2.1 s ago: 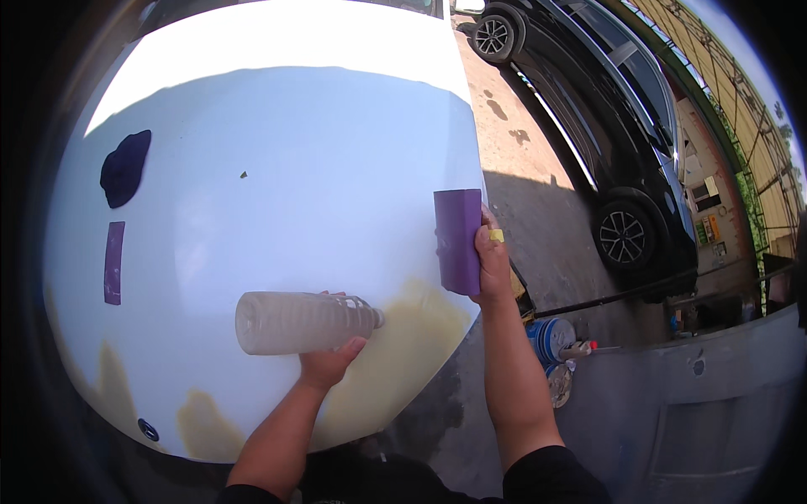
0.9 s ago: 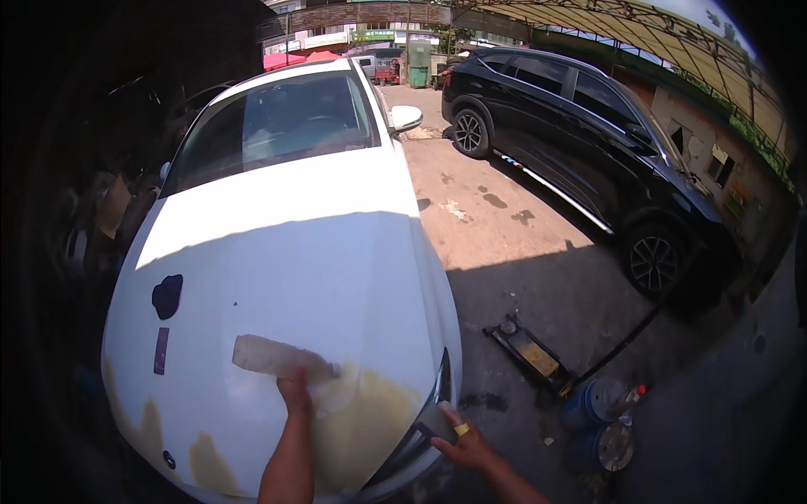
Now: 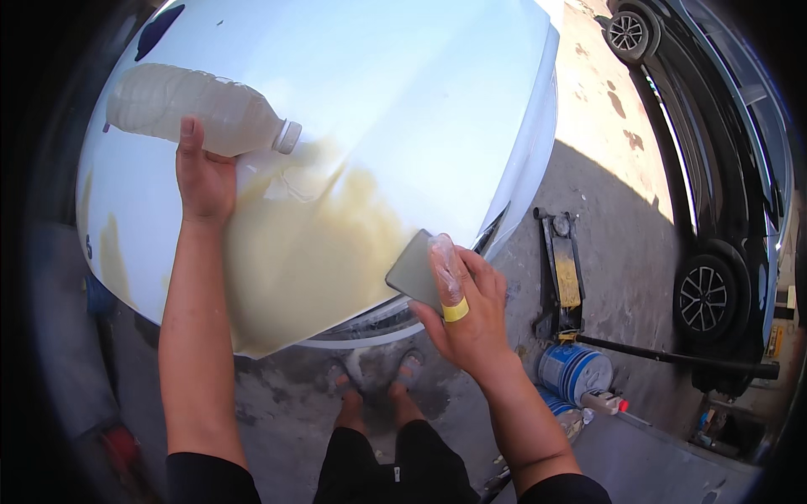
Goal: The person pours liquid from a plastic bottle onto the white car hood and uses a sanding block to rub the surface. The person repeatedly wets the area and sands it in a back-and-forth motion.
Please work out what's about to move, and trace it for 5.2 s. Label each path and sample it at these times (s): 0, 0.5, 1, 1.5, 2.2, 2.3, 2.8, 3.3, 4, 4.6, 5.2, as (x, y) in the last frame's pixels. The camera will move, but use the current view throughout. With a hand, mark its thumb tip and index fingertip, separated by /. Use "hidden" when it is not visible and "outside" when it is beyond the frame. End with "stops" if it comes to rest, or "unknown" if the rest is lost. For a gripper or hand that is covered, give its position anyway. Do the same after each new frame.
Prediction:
sanding block with purple sandpaper: (420, 271) (418, 247) (444, 300) (424, 249) (412, 258) (388, 199) (385, 191) (408, 262) (386, 195) (411, 277) (406, 186)
left hand: (184, 116)/(212, 90) (184, 117)/(221, 91) (184, 119)/(224, 95) (185, 109)/(226, 86) (182, 113)/(219, 88) (186, 107)/(225, 82) (189, 109)/(225, 85) (182, 112)/(222, 87) (188, 113)/(227, 87) (189, 110)/(229, 87) unknown
right hand: (419, 306)/(431, 252) (423, 283)/(438, 219) (439, 319)/(455, 264) (431, 282)/(440, 218) (421, 281)/(408, 213) (404, 236)/(392, 153) (403, 231)/(392, 145) (417, 297)/(405, 227) (396, 231)/(393, 154) (421, 312)/(416, 251) (416, 227)/(425, 147)

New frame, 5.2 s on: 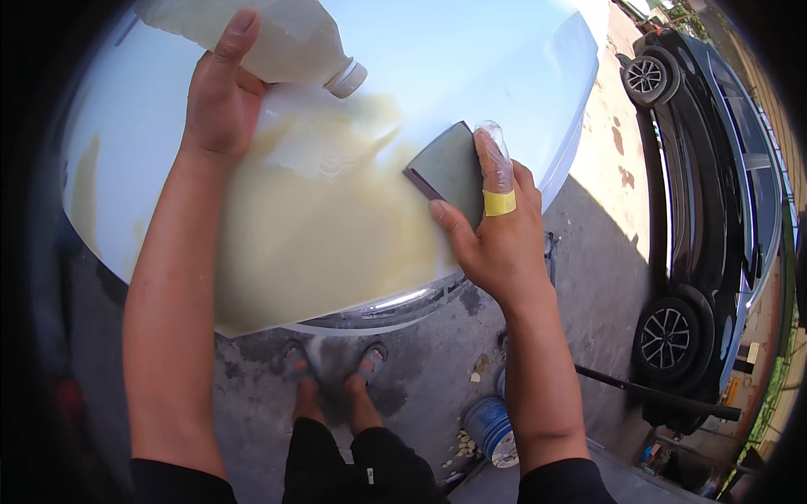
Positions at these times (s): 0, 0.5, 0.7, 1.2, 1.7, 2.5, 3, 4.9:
translucent plastic water bottle: (250, 27) (251, 28) (263, 23) (256, 33) (267, 42) (268, 37) (275, 34) (241, 37)
sanding block with purple sandpaper: (450, 175) (450, 279) (466, 224) (436, 277) (377, 313) (403, 295) (467, 261) (440, 308)
right hand: (445, 220)/(484, 141) (439, 308)/(478, 255) (453, 258)/(501, 196) (414, 301)/(470, 261) (361, 322)/(419, 297) (377, 310)/(444, 294) (440, 271)/(508, 252) (428, 311)/(468, 258)

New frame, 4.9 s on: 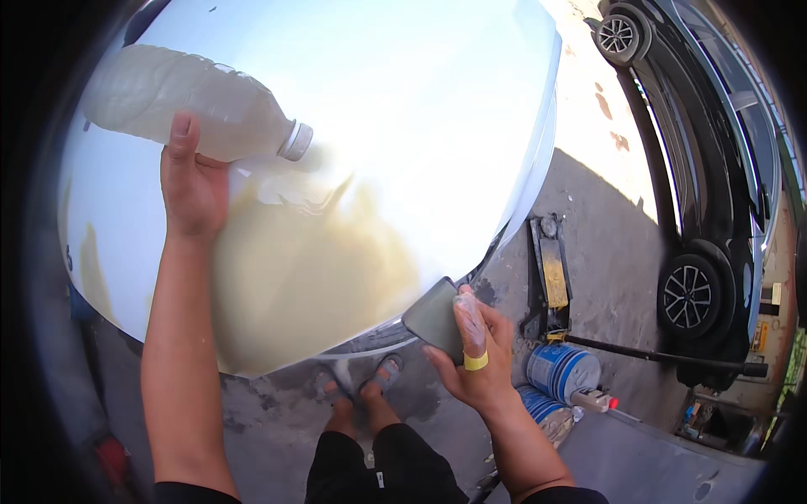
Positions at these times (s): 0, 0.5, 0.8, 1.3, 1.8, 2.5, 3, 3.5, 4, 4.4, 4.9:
translucent plastic water bottle: (195, 103) (203, 97) (204, 98) (198, 98) (198, 93) (193, 92) (210, 91) (220, 92) (220, 63) (226, 67) (236, 63)
sanding block with purple sandpaper: (438, 320) (430, 314) (427, 314) (406, 232) (396, 162) (382, 174) (409, 137) (417, 177) (391, 189) (307, 258) (238, 360)
left hand: (173, 114)/(213, 85) (182, 105)/(227, 81) (186, 103)/(228, 80) (191, 98)/(234, 74) (190, 100)/(229, 77) (192, 102)/(228, 73) (232, 110)/(258, 82) (238, 109)/(268, 82) (207, 67)/(260, 57) (206, 70)/(256, 50) (219, 63)/(273, 39)
right hand: (430, 323)/(455, 268) (432, 333)/(446, 280) (426, 334)/(441, 280) (411, 272)/(424, 201) (396, 215)/(419, 134) (364, 213)/(414, 139) (377, 177)/(445, 131) (372, 202)/(449, 181) (348, 219)/(420, 197) (275, 282)/(332, 250) (226, 366)/(255, 362)

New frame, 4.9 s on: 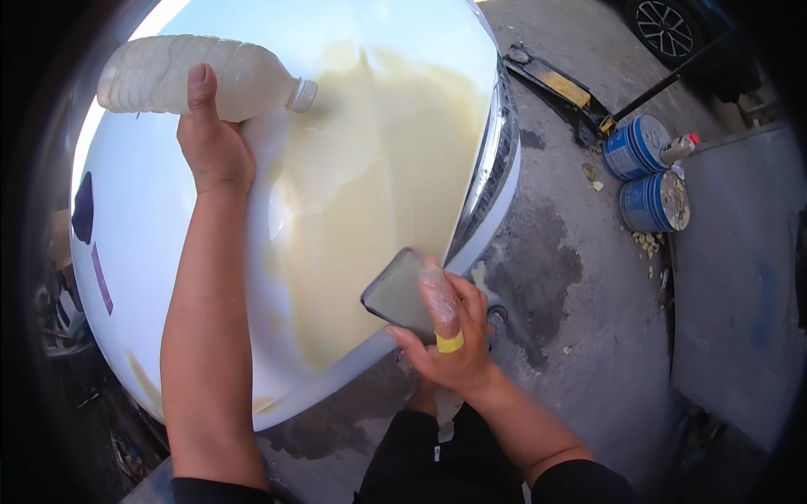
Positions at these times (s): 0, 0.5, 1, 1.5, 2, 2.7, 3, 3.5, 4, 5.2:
translucent plastic water bottle: (204, 78) (209, 66) (205, 72) (199, 79) (201, 79) (193, 87) (191, 92) (194, 89) (200, 81) (203, 78)
sanding block with purple sandpaper: (401, 295) (400, 319) (378, 326) (388, 297) (394, 299) (379, 51) (396, 273) (398, 281) (401, 285) (395, 227)
left hand: (197, 68)/(214, 57) (201, 53)/(218, 47) (201, 60)/(218, 53) (191, 70)/(212, 58) (192, 73)/(217, 60) (197, 77)/(218, 63) (192, 88)/(212, 71) (193, 84)/(215, 68) (199, 77)/(221, 60) (199, 74)/(220, 60)
right hand: (395, 321)/(418, 270) (389, 343)/(419, 300) (368, 348)/(386, 302) (373, 306)/(405, 251) (378, 321)/(412, 264) (365, 94)/(406, 46) (381, 279)/(411, 211) (386, 296)/(416, 231) (384, 304)/(419, 246) (379, 259)/(421, 191)

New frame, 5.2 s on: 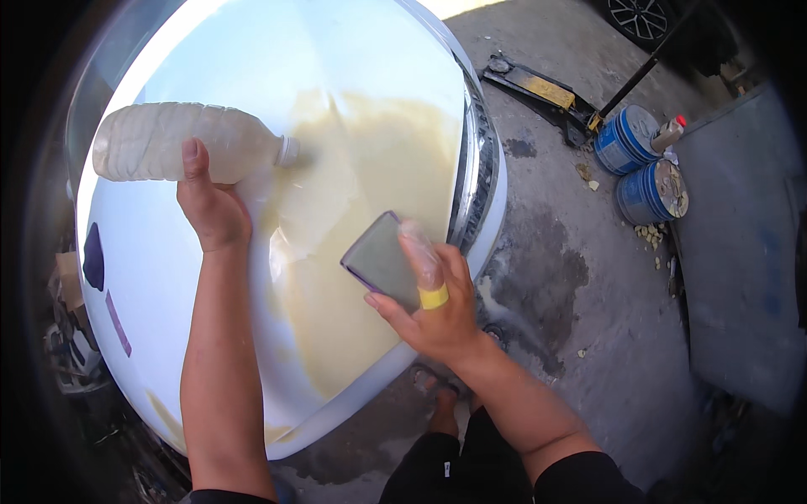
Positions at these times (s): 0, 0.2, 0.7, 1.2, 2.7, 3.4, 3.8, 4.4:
translucent plastic water bottle: (192, 142) (193, 146) (186, 153) (187, 151) (158, 395) (390, 376) (440, 382) (410, 390)
sanding block with purple sandpaper: (385, 261) (356, 118) (344, 101) (335, 86) (181, 162) (163, 174) stops
left hand: (186, 141)/(205, 121) (188, 141)/(209, 120) (181, 153)/(201, 131) (188, 147)/(205, 131) (151, 409)/(156, 369) (347, 356)/(339, 310) (364, 254)/(314, 189) (382, 159)/(367, 101)
right hand: (373, 292)/(400, 228) (351, 169)/(385, 103) (342, 140)/(363, 81) (335, 122)/(357, 58) (152, 150)/(175, 105) (379, 405)/(410, 302) (437, 415)/(471, 320) (402, 427)/(463, 336)

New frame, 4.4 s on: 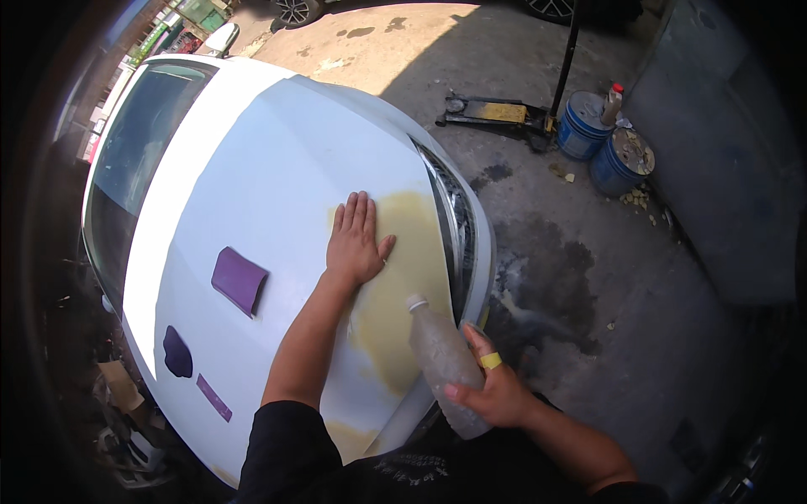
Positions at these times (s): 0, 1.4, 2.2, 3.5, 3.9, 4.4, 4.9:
translucent plastic water bottle: (448, 367) (484, 382) (479, 384) (481, 394) (477, 403) (455, 379) (465, 367)
left hand: (391, 234)/(367, 198) (438, 331)/(443, 304) (428, 228)/(402, 191) (448, 305)/(440, 268) (414, 372)/(411, 343) (365, 244)/(320, 216) (424, 244)/(397, 204)
right hand: (448, 390)/(471, 326) (481, 397)/(497, 342) (477, 402)/(491, 347) (480, 410)/(493, 357) (480, 418)/(485, 364) (459, 399)/(467, 336) (466, 387)/(480, 331)

